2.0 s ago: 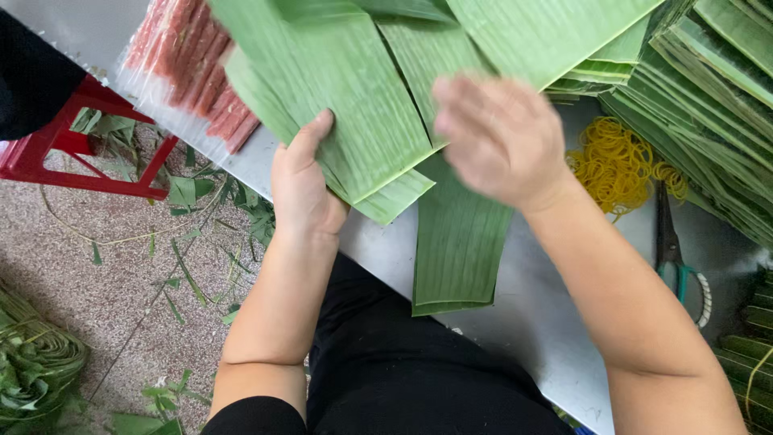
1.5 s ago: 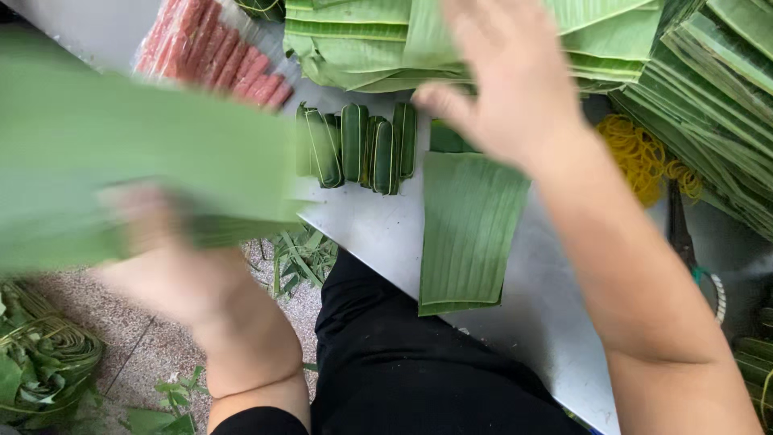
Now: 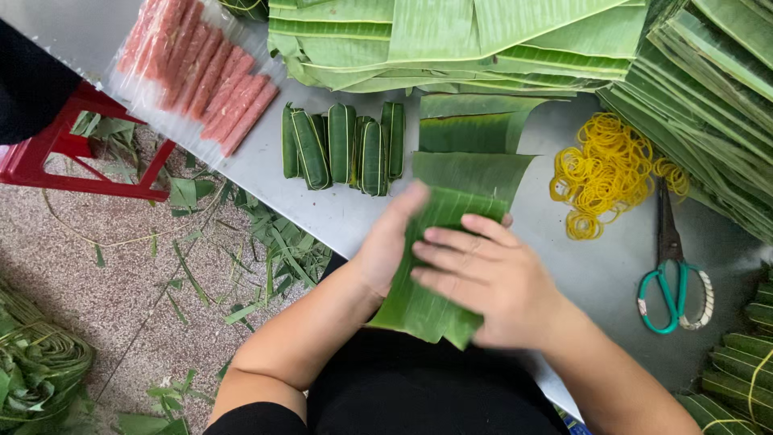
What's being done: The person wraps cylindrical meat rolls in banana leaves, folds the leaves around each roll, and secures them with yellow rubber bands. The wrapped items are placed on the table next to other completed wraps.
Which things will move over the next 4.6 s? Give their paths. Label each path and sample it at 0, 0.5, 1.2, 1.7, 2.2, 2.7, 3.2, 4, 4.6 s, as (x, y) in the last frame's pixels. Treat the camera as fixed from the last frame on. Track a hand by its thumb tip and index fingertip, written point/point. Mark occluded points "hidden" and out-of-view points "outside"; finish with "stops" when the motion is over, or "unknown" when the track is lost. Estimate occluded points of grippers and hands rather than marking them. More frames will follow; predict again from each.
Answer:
light green banana leaf pieces (inner wrap): (441, 266) (471, 272) (465, 209) (467, 208) (467, 208) (470, 209) (470, 211) (471, 213) (472, 204)
pink meat roll in plastic: (230, 106) (230, 106) (230, 106) (252, 90) (253, 89) (257, 77) (460, 242) (472, 241) hidden
left hand: (427, 201)/(473, 212) (470, 284)/(462, 270) (269, 119)/(249, 102) (267, 120)/(249, 116) (257, 114)/(241, 103) (239, 102)/(225, 83) (439, 241)/(448, 233) (443, 279)/(446, 244) (452, 248)/(459, 229)
right hand: (453, 310)/(422, 269) (477, 240)/(510, 252) (454, 265)/(434, 238) (439, 272)/(437, 242) (442, 272)/(439, 242) (441, 274)/(439, 244) (489, 265)/(477, 256) (482, 277)/(483, 247) (480, 249)/(482, 222)

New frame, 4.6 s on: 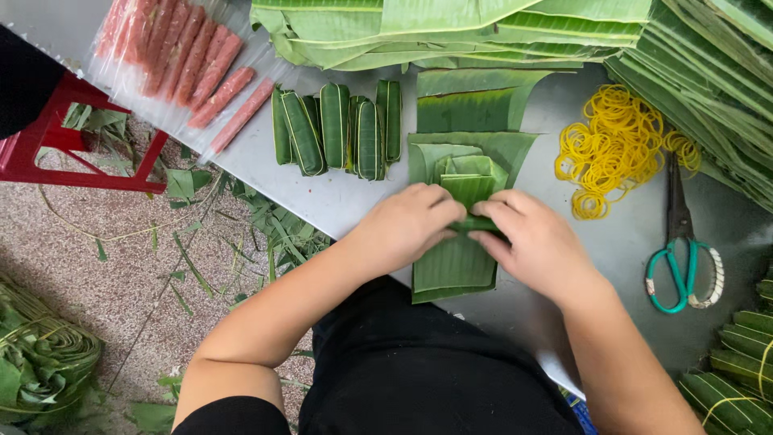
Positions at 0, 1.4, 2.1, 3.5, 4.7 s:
light green banana leaf pieces (inner wrap): (467, 193) (469, 215) (466, 208) hidden hidden
banana leaf sheet (outer wrap): (459, 242) (459, 242) (459, 242) (479, 205) (483, 265)
left hand: (448, 239)/(455, 219) (453, 250)/(450, 230) (455, 215)/(458, 198) (469, 229)/(470, 201) (452, 250)/(500, 274)
right hand: (477, 239)/(478, 212) (474, 256)/(473, 231) (476, 234)/(475, 203) (474, 265)/(471, 211) (466, 271)/(481, 240)

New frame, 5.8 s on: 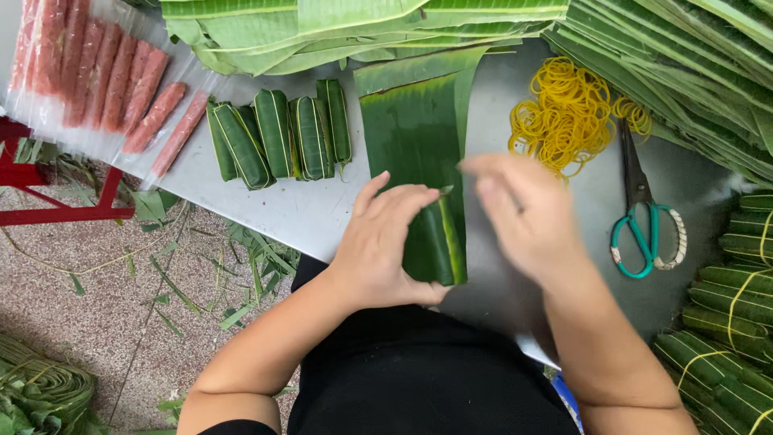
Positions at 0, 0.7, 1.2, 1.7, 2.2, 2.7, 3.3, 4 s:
banana leaf sheet (outer wrap): (444, 239) (447, 255) (437, 246) (406, 239) (382, 210) (383, 226) (424, 227) (268, 134)
yellow rubber band: hidden hidden hidden hidden (393, 242) (407, 226) (422, 231) (263, 135)
left hand: (447, 280)/(434, 190) (446, 304)/(440, 195) (441, 306)/(425, 187) (381, 299)/(416, 180) (381, 271)/(367, 154) (421, 256)/(339, 172) (450, 280)/(405, 166) (303, 185)/(237, 91)
right hand: (483, 187)/(475, 172) (563, 127)/(568, 126) (562, 152)/(561, 150) (438, 218)/(433, 220) (417, 280)/(425, 278) (536, 254)/(457, 228) (438, 287)/(419, 223) (424, 308)/(385, 245)

